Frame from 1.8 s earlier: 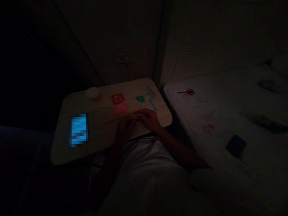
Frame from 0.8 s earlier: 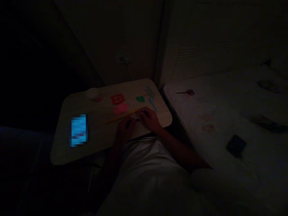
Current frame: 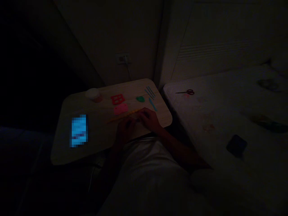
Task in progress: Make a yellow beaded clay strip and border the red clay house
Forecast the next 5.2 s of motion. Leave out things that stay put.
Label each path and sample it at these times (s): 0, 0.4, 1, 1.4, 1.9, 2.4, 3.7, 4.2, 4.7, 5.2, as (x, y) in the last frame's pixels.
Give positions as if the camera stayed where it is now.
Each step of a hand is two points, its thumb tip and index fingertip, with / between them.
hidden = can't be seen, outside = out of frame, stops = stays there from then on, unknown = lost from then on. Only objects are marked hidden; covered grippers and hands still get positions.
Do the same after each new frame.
right hand: (139, 114)/(139, 116) (140, 112)/(136, 111) (138, 114)/(139, 116) (139, 113)/(137, 116) (139, 113)/(141, 123) (138, 114)/(139, 122) (139, 113)/(138, 115) (138, 115)/(138, 117) (138, 115)/(139, 119) (137, 116)/(138, 120)

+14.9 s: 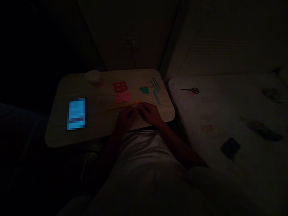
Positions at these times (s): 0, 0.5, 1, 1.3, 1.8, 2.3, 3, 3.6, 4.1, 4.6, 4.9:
right hand: (140, 107)/(138, 110) (140, 107)/(138, 111) (140, 107)/(138, 111) (139, 107)/(138, 111) (139, 108)/(138, 111) (140, 107)/(139, 106) (147, 101)/(143, 101) (143, 104)/(141, 102) (140, 109)/(136, 108) (139, 109)/(136, 109) (139, 111)/(137, 110)

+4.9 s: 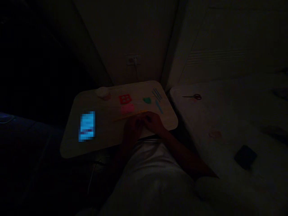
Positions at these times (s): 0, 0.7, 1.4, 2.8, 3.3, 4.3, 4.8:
left hand: (141, 123)/(141, 123) (138, 120)/(137, 118) (135, 123)/(136, 119) (140, 121)/(139, 115) (140, 120)/(140, 117) (134, 119)/(134, 120) (134, 119)/(134, 121)
right hand: (143, 120)/(141, 119) (145, 116)/(144, 111) (144, 118)/(142, 117) (140, 122)/(137, 119) (139, 123)/(137, 122) (148, 112)/(145, 111) (146, 114)/(145, 115)

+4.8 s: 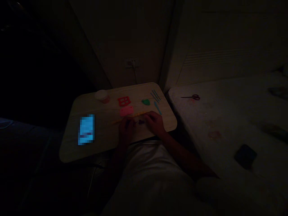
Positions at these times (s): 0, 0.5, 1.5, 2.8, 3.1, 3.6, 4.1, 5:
right hand: (145, 116)/(144, 117) (142, 119)/(148, 119) (142, 118)/(142, 117) (147, 115)/(142, 111) (146, 115)/(143, 112) (146, 114)/(142, 117) (140, 120)/(143, 119) (143, 118)/(141, 122)

